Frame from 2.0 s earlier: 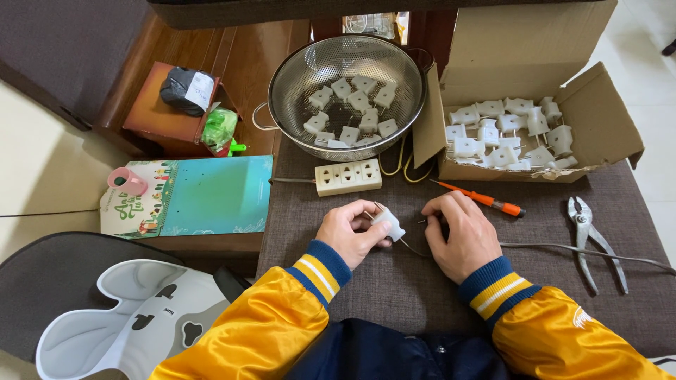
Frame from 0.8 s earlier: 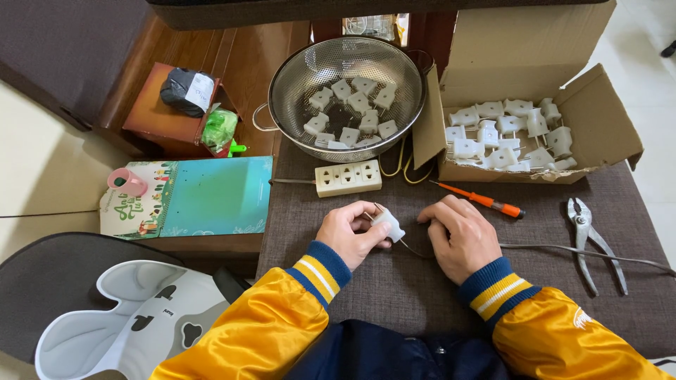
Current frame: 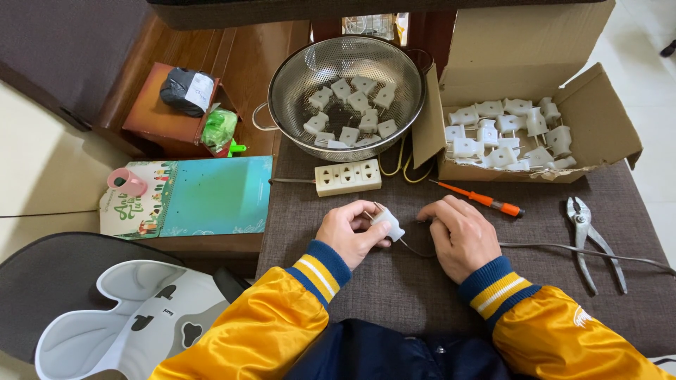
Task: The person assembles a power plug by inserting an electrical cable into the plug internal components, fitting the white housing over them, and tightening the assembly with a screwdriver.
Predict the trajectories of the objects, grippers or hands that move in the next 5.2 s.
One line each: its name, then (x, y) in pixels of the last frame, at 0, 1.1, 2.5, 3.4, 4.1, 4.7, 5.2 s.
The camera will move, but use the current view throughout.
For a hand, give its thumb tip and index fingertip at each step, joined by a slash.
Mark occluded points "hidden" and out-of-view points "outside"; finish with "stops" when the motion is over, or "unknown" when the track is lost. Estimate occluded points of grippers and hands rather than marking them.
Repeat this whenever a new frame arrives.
right hand: (440, 219)/(423, 220) (433, 218)/(423, 209) (433, 212)/(422, 201) (396, 226)/(394, 222) (394, 229)/(395, 212) stops

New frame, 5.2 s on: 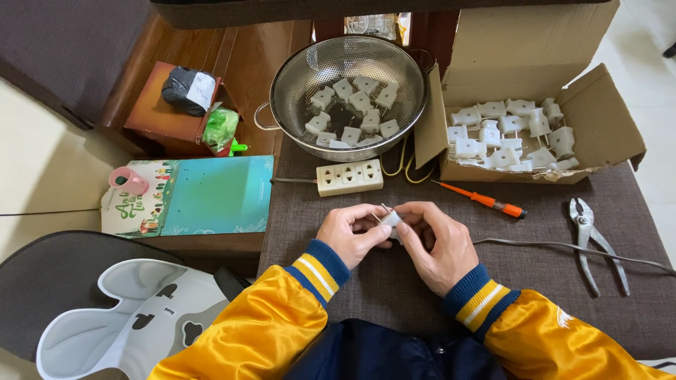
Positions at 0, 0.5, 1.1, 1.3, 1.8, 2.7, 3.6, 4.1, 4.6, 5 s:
white two-pin plug: (391, 221) (391, 220) (392, 211) (396, 200) (395, 202) (380, 198) (382, 203) (396, 208) (401, 215) (404, 215)
grey electrical cable: (544, 244) (544, 244) (547, 255) (548, 266) (546, 254) (540, 246) (540, 254) stops
left hand: (393, 229)/(392, 214) (392, 229)/(392, 214) (390, 214)/(382, 194) (394, 199)/(381, 184) (397, 200)/(388, 202) (391, 198)/(382, 191) (386, 203)/(385, 202) (403, 211)/(394, 211) (410, 224)/(402, 221) (407, 227)/(402, 222)
right hand: (400, 227)/(398, 212) (400, 226)/(397, 212) (399, 218)/(398, 229) (404, 211)/(391, 231) (399, 220)/(400, 223) (400, 222)/(398, 208) (417, 233)/(417, 231) (416, 220)/(413, 217) stops

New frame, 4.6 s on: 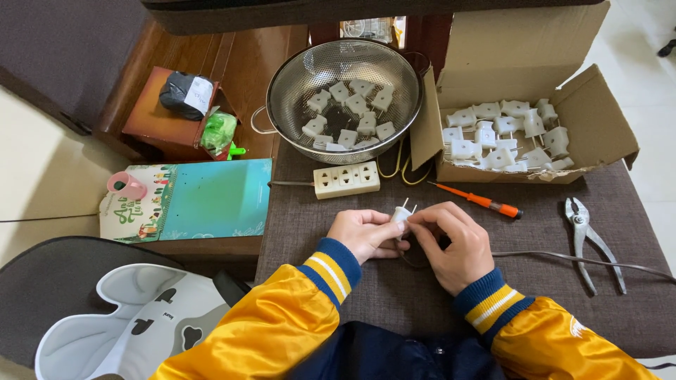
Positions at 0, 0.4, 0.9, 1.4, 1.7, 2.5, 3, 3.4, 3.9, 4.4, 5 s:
white two-pin plug: (400, 217) (403, 218) (404, 217) (404, 216) (404, 216) (404, 215) (397, 211) (394, 209) stops
small metal screw: (407, 221) (407, 223) hidden hidden hidden hidden hidden hidden (392, 210) stops
left hand: (409, 226)/(401, 223) (407, 229)/(401, 224) (407, 227)/(403, 223) (406, 225)/(404, 221) (404, 225)/(402, 221) (405, 225)/(403, 222) (399, 219)/(398, 215) (401, 220)/(394, 211) (395, 217)/(393, 210) stops
right hand: (415, 223)/(412, 220) (414, 227)/(412, 222) (414, 224)/(412, 222) (410, 223)/(408, 219) (412, 223)/(409, 218) (411, 225)/(411, 222) (409, 229)/(403, 218) (408, 231)/(398, 215) (409, 231)/(402, 208) (411, 231)/(410, 203) (413, 227)/(411, 208)

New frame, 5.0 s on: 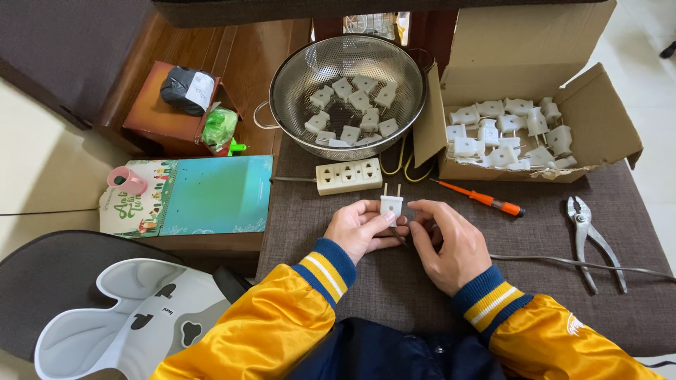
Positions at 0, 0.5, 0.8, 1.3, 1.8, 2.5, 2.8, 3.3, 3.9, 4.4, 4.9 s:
white two-pin plug: (391, 207) (391, 208) (391, 208) (391, 208) (391, 207) (366, 190) (362, 192) (365, 192) (369, 191) (372, 192) (375, 194)
grey electrical cable: (539, 258) (539, 257) (540, 259) (540, 257) (540, 257) (530, 244) (490, 237) (513, 240) (545, 246) stops
orange screwdriver: (482, 197) (482, 197) (482, 197) (482, 197) (482, 197) (482, 197) (483, 198) (489, 186) (424, 200) stops
small metal screw: (391, 208) (391, 209) (391, 209) (391, 208) (391, 208) (380, 201) (376, 198) (368, 192) (370, 193) (375, 194) hidden
left hand: (395, 214)/(392, 207) (395, 215)/(392, 208) (395, 216)/(392, 208) (395, 214)/(392, 207) (395, 214)/(391, 206) (373, 198)/(367, 191) (367, 195)/(366, 192) (373, 200)/(369, 194) (373, 199)/(373, 194) (377, 200)/(372, 196) (385, 203)/(374, 197)
right hand: (414, 226)/(412, 207) (413, 227)/(410, 207) (413, 227)/(409, 208) (412, 227)/(405, 214) (410, 227)/(405, 215) (452, 208)/(450, 189) (495, 210)/(505, 197) (508, 197)/(505, 200) (434, 203)/(436, 198) (426, 202)/(429, 199) (432, 198)/(435, 200)

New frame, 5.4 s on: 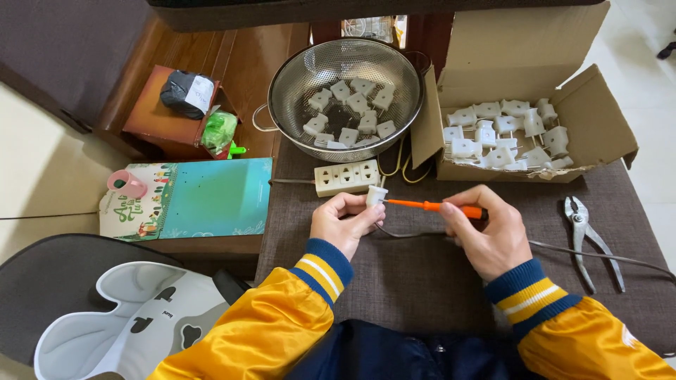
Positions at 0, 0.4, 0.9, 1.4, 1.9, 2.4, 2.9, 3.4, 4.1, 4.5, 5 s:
white two-pin plug: (376, 197) (381, 202) (382, 203) (383, 206) (382, 206) (383, 208) (381, 204) (384, 208) stops
orange screwdriver: (434, 207) (440, 212) (440, 216) (439, 219) (436, 221) stops
left hand: (387, 207)/(375, 201) (392, 213)/(378, 205) (391, 215)/(379, 208) (392, 218)/(380, 210) (392, 218)/(381, 210) (392, 221)/(379, 212) (391, 216)/(380, 210) (392, 222)/(380, 212) (389, 214)/(379, 206) (386, 217)/(378, 207) (388, 219)/(380, 209)
right hand: (444, 207)/(450, 205) (450, 212)/(451, 209) (452, 213)/(450, 222) (451, 214)/(448, 225) (443, 219)/(443, 220) (448, 217)/(444, 232) (434, 230)/(432, 223) (439, 231)/(435, 230) (438, 231)/(438, 223) (440, 229)/(436, 226) (445, 224)/(440, 239)

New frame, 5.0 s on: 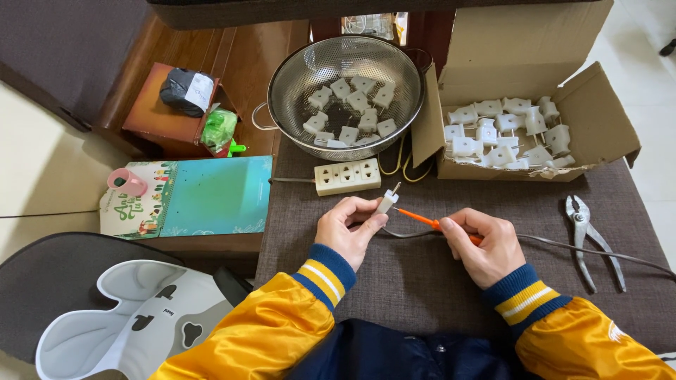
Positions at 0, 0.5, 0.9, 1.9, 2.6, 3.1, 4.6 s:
white two-pin plug: (387, 203) (378, 195) (379, 197) (399, 232) (416, 224) (424, 220) (401, 210)
grey electrical cable: (525, 236) (531, 242) (530, 238) (546, 238) (554, 243) (555, 243) (536, 229)
orange screwdriver: (435, 224) (442, 217) (433, 196) stops
cream power strip: (348, 177) (348, 177) (348, 177) (348, 177) (347, 188) (346, 206) (376, 215)
left hand: (387, 217)/(379, 207) (383, 208)/(375, 196) (387, 215)/(371, 190) (406, 233)/(407, 248) (344, 206)/(320, 188) (351, 225)/(322, 185) (380, 235)/(358, 198)
right hand: (444, 222)/(439, 237) (452, 216)/(444, 218) (456, 209)/(454, 182) (405, 269)/(406, 213) (408, 231)/(405, 209) (413, 227)/(415, 206) (395, 232)/(404, 191)

